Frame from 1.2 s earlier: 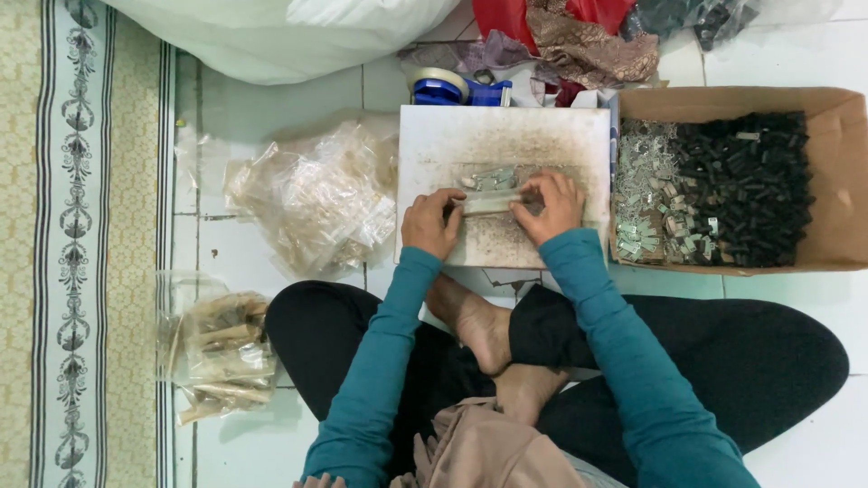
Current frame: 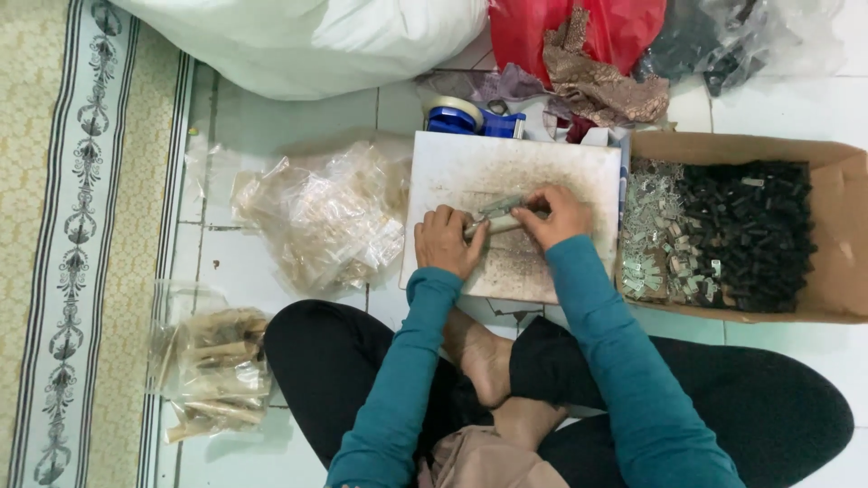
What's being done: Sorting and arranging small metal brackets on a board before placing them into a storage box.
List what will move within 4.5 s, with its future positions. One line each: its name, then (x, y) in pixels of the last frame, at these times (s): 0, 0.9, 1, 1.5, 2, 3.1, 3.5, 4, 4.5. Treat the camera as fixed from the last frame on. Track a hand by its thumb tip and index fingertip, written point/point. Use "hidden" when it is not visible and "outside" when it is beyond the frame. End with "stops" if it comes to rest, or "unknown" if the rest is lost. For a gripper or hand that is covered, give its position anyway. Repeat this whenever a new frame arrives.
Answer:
rolled clear plastic packet of metal brackets: (498, 220) (498, 219) (499, 217) (497, 220) (497, 219) (492, 220) (490, 222) (485, 220) (402, 266)
left hand: (486, 225)/(466, 229) (483, 229)/(465, 232) (483, 228)/(465, 232) (482, 228)/(463, 233) (480, 226)/(463, 230) (477, 235)/(463, 233) (475, 235)/(461, 236) (471, 235)/(459, 238) (381, 276)/(378, 283)
right hand: (517, 207)/(532, 203) (508, 121)/(513, 119) (511, 118)/(516, 119) (529, 126)/(540, 129) (538, 142)/(538, 159) (517, 195)/(526, 194) (517, 207)/(528, 202) (499, 209)/(512, 197) (418, 252)/(420, 223)

